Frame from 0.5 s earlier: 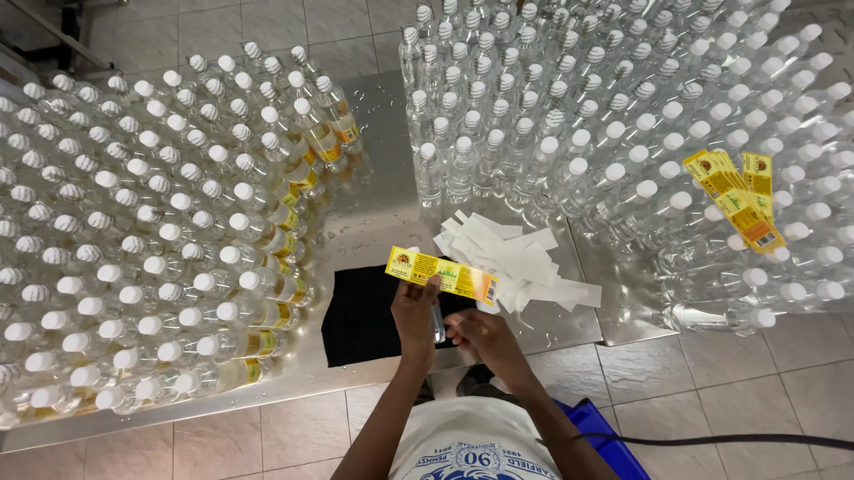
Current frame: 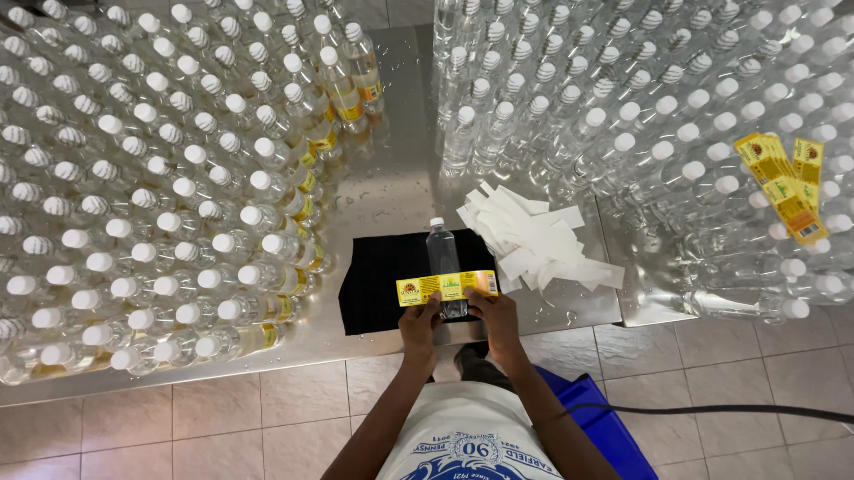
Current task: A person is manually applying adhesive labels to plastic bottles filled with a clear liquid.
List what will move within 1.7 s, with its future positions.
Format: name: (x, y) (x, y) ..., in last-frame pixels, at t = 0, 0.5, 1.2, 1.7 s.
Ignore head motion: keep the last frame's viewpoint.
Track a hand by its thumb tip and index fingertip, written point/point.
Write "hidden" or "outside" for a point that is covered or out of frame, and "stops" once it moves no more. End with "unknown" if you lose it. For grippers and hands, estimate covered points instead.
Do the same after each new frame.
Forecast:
right hand: (466, 295)/(469, 299) (460, 296)/(469, 300) (458, 293)/(465, 299) (448, 303)/(472, 291)

